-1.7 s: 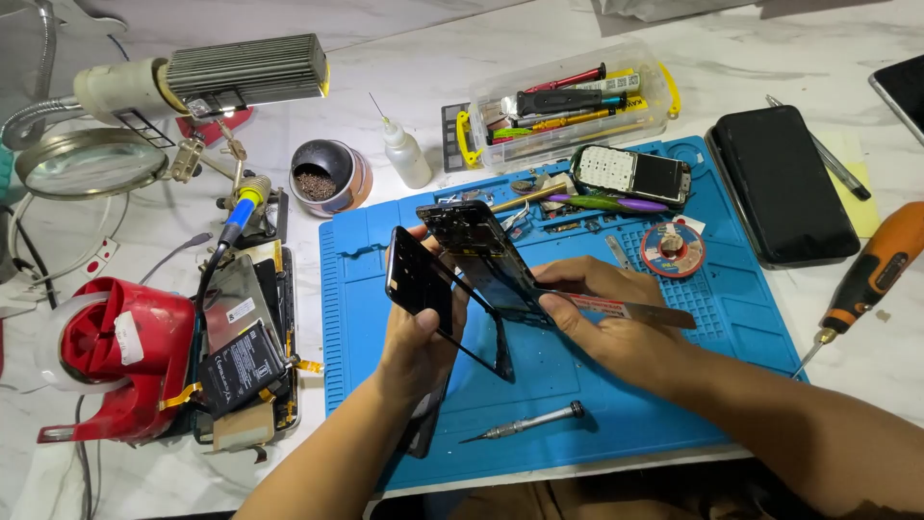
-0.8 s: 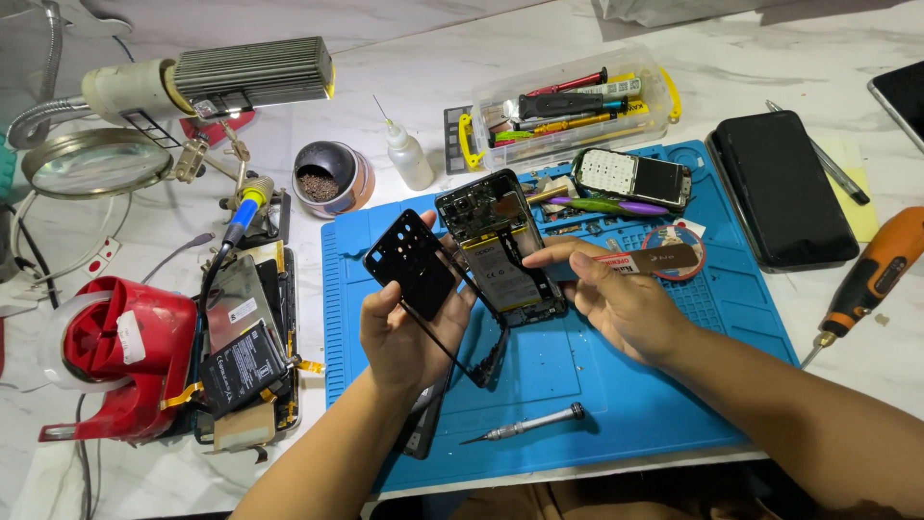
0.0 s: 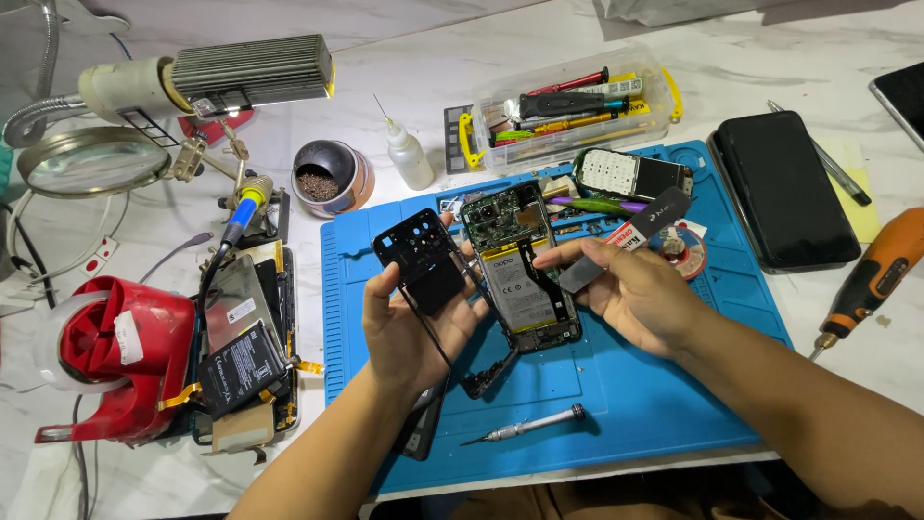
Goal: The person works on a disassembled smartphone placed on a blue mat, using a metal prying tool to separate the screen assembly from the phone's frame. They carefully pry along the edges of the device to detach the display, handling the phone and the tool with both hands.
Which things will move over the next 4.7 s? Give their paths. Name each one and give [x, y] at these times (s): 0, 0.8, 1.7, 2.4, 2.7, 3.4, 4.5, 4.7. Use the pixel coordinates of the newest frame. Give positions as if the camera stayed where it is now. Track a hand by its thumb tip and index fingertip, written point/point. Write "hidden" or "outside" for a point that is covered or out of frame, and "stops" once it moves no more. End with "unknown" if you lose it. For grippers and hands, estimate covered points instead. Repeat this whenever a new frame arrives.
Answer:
opened smartphone with exposed battery: [521, 266] [529, 288] [520, 325] [532, 319] [528, 319] [531, 309] [530, 317] [529, 319]
black plastic phone midframe: [440, 300] [466, 313] [506, 349] stops
flat metal prying tool with red label: [625, 238] [623, 240] [599, 261] [625, 248] [588, 257] stops
silver precision screwdriver: [530, 425] [530, 425] [530, 425] [530, 425] [530, 425] [509, 412] [601, 294] [608, 284]
left hand: [394, 271]/[448, 216] [467, 275]/[453, 221] [475, 283]/[453, 213] [474, 278]/[468, 220] [461, 272]/[457, 219] [445, 276]/[461, 256] [448, 267]/[437, 285] [442, 266]/[430, 281]
right hand: [583, 241]/[534, 255] [586, 246]/[547, 263] [565, 268]/[530, 295] [577, 259]/[547, 284] [613, 273]/[597, 241] [539, 390]/[549, 402] [612, 277]/[608, 272] [608, 279]/[607, 256]

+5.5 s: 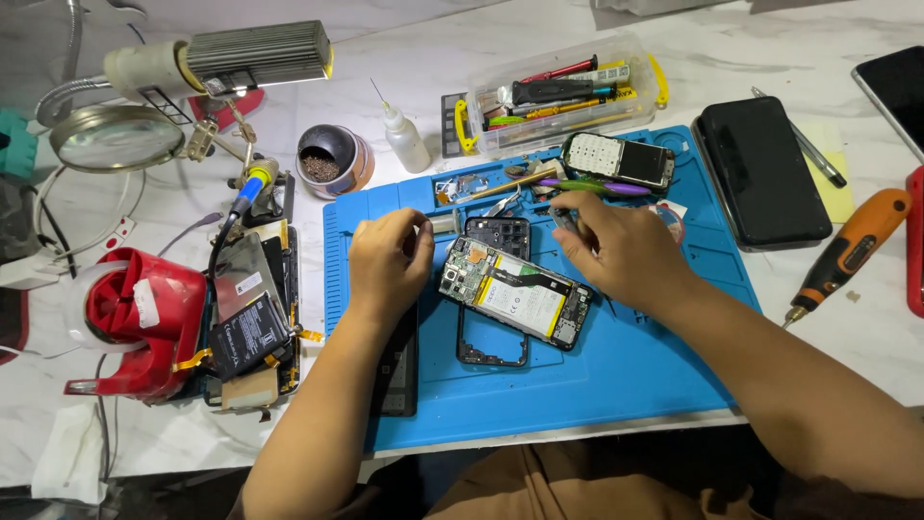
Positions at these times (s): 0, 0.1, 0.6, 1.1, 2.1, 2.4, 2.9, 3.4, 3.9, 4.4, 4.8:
opened smartphone with exposed battery: [515, 293] [515, 293] [515, 293] [515, 293] [520, 296] [524, 297] [525, 297] [522, 296] [525, 295] [514, 309] [514, 312]
silver precision screwdriver: [580, 246] [583, 245] hidden hidden [563, 268] stops
left hand: [425, 225]/[429, 231] [424, 223]/[427, 231] [424, 223]/[433, 234] [473, 194]/[478, 205] [467, 257]/[464, 242] [489, 318]/[490, 239] [482, 282]/[482, 241] [478, 274]/[477, 247] [467, 271]/[469, 241] [461, 263]/[452, 242] [459, 343]/[468, 257]
right hand: [563, 230]/[558, 205] [559, 238]/[552, 212] [579, 259]/[567, 236] [579, 267]/[573, 252] [567, 315]/[555, 291] [589, 323]/[568, 299] [583, 298]/[582, 310] [574, 296]/[578, 316] [583, 297]/[585, 304] [579, 287]/[572, 305] [572, 294]/[565, 308]

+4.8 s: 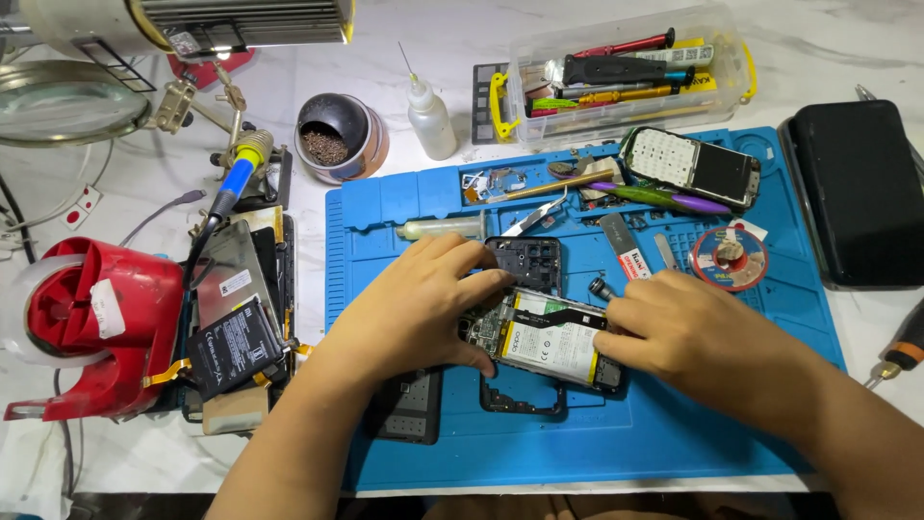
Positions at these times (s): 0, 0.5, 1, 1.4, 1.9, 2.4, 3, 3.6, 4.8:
silver precision screwdriver: [605, 292] [605, 292] [605, 292] [627, 312] [628, 286] [651, 296] [652, 298] [650, 307] [657, 301]
right hand: [629, 335]/[619, 351] [619, 346]/[614, 316] [618, 397]/[615, 311] [639, 327]/[647, 311] [655, 313]/[629, 262] [640, 312]/[650, 259] [637, 314]/[642, 266] [626, 328]/[642, 296] [631, 328]/[661, 289]

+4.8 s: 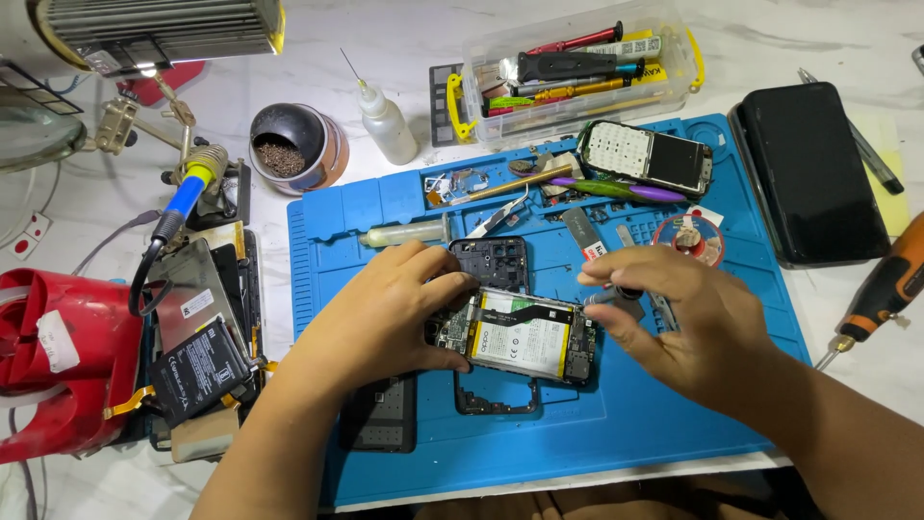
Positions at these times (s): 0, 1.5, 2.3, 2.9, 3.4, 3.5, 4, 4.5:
opened smartphone with exposed battery: [514, 334] [519, 333] [518, 334] [519, 342] [519, 342] [519, 342] [519, 341] [531, 350]
silver precision screwdriver: [616, 292] [600, 300] [622, 285] [605, 292] [585, 272] [588, 273] [595, 270] [599, 337]
left hand: [462, 377]/[467, 289] [470, 376]/[477, 285] [470, 382]/[473, 293] [467, 386]/[476, 291] [460, 383]/[450, 318] [459, 382]/[450, 315] [460, 383]/[450, 315] [509, 362]/[501, 334]
right hand: [591, 321]/[614, 281] [612, 316]/[625, 313] [621, 315]/[614, 311] [594, 306]/[612, 268] [585, 295]/[582, 227] [579, 308]/[582, 231] [591, 298]/[601, 226] [566, 370]/[663, 324]

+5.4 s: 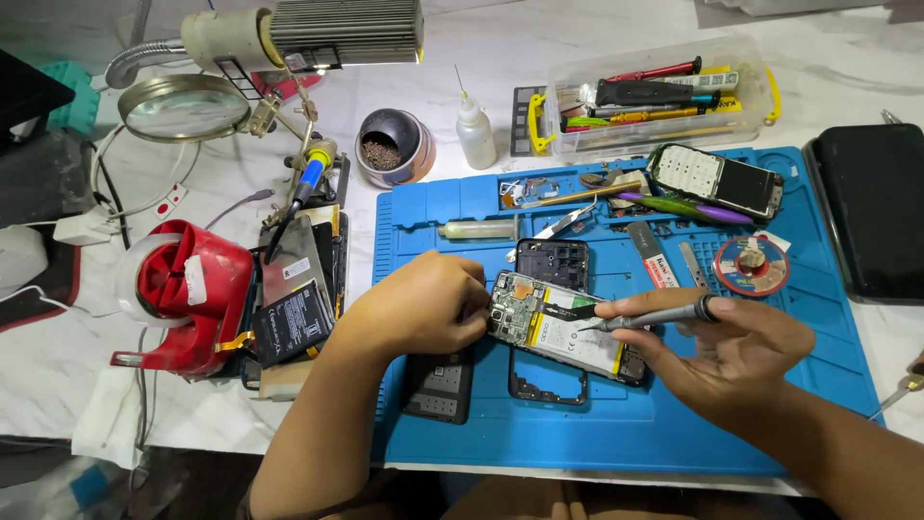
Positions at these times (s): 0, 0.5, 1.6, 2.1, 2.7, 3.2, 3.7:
opened smartphone with exposed battery: [567, 329] [568, 328] [587, 325] [604, 307] [617, 302] [615, 306] [606, 316]
silver precision screwdriver: [653, 316] [658, 301] [610, 274] [653, 275] hidden hidden hidden
left hand: [475, 315]/[457, 329] [496, 373]/[520, 261] [514, 332]/[557, 254] [516, 283]/[533, 218] [495, 263]/[523, 248] [525, 287]/[541, 237] [521, 283]/[542, 239]
right hand: [619, 347]/[711, 317] [622, 326]/[702, 266] [610, 310]/[597, 311] [629, 300]/[632, 316] [639, 287]/[625, 292] [634, 303]/[626, 289] [623, 314]/[618, 303]

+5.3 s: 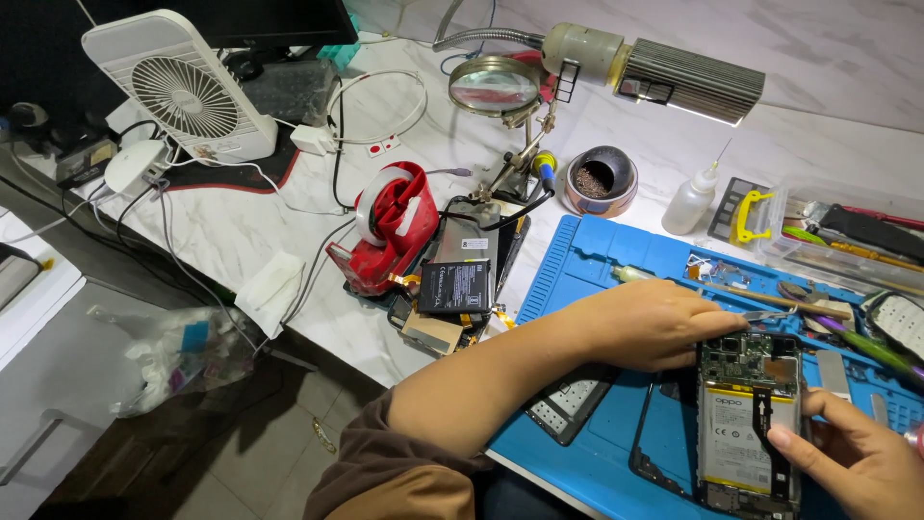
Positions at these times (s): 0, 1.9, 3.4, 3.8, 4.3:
opened smartphone with exposed battery: [748, 423] [817, 430] [764, 394] [751, 345] [765, 364]
silver precision screwdriver: hidden [846, 428] [878, 406] [841, 407] [818, 407]
left hand: [697, 354]/[742, 323] [678, 190]/[675, 188] [768, 383]/[735, 377] [755, 326]/[742, 339] [775, 346]/[744, 356]
right hand: [773, 427]/[782, 433] [841, 455]/[822, 432] [896, 412]/[868, 383] [844, 409]/[848, 387] [855, 411]/[872, 380]

